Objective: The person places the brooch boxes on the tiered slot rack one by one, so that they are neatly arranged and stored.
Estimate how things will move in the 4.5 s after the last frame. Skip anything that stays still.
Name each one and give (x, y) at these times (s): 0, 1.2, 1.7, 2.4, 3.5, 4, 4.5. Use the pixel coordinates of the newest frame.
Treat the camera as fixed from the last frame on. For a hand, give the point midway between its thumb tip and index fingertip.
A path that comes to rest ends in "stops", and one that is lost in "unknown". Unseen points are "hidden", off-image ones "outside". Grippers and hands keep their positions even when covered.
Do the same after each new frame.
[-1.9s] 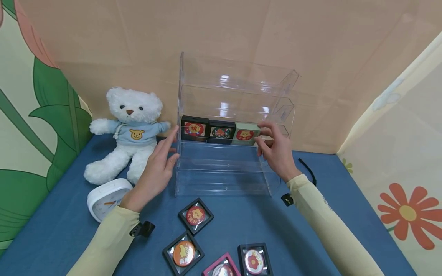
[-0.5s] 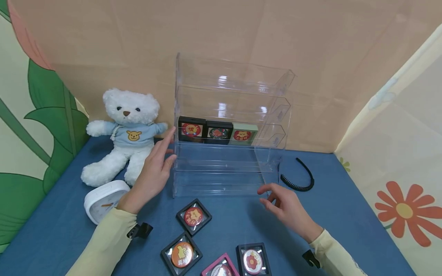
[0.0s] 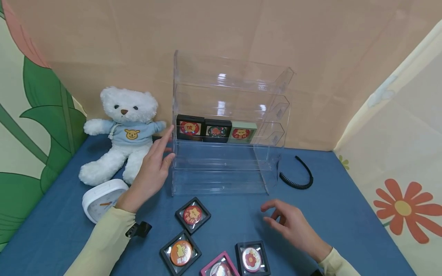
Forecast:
black box with white and red flower brooch: (252, 259) (252, 259) (252, 259) (254, 261) (270, 231) (279, 193) (280, 165)
right hand: (259, 215) (259, 250) (257, 256) (261, 254) (278, 226) (289, 191) (291, 164)

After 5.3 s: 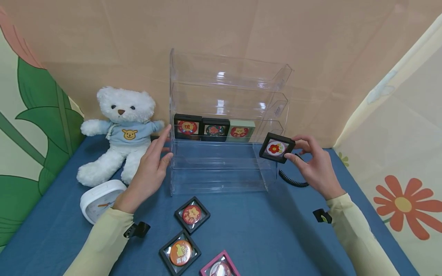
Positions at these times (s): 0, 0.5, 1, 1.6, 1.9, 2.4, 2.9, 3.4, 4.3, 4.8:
black box with white and red flower brooch: (276, 149) (275, 139) (272, 134) (273, 125) (272, 121) (274, 116) (272, 117) (270, 121) (267, 125) (263, 131)
right hand: (287, 147) (286, 138) (283, 132) (283, 123) (283, 119) (284, 114) (283, 113) (280, 117) (276, 122) (274, 125)

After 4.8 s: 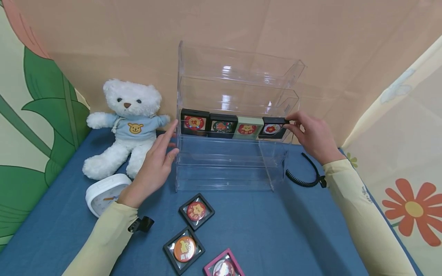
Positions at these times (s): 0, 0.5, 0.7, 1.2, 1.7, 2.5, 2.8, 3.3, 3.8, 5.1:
right hand: (283, 123) (282, 124) (282, 124) (288, 124) (279, 146) (265, 195) (260, 215) (246, 245) (234, 259) (234, 269)

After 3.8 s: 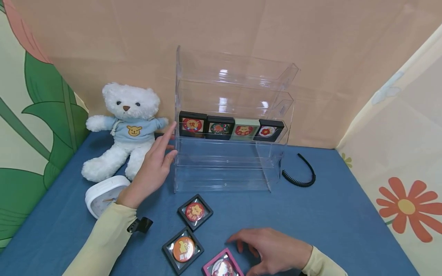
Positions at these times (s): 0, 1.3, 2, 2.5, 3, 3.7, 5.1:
pink brooch box: (223, 268) (227, 271) (229, 271) (232, 241) (228, 201) (225, 170) (199, 150)
right hand: (232, 257) (232, 267) (238, 262) (241, 234) (238, 200) (234, 170) (206, 150)

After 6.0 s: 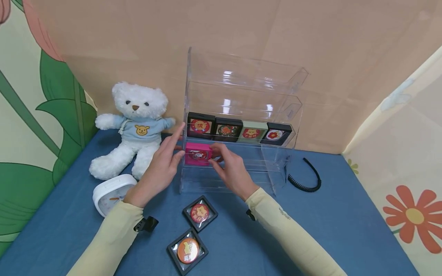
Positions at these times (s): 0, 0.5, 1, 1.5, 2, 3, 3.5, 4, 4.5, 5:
black box with red and yellow star brooch: (200, 213) (200, 213) (200, 213) (200, 213) (200, 213) (200, 213) (200, 212) (202, 212) (205, 213) (208, 217)
right hand: (206, 155) (215, 158) (220, 178) (226, 195) (223, 208) (207, 207) (202, 207) (203, 208) (209, 210) (214, 212)

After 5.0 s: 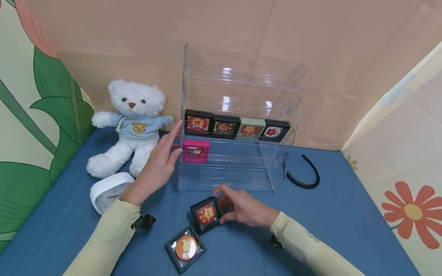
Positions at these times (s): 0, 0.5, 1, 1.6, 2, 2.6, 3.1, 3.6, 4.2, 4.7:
black box with red and yellow star brooch: (207, 215) (209, 215) (216, 205) (226, 185) (229, 171) (231, 156) (228, 150) (224, 151) (221, 154) (221, 155)
right hand: (212, 209) (217, 209) (225, 201) (236, 183) (238, 170) (240, 156) (237, 149) (233, 151) (230, 153) (230, 154)

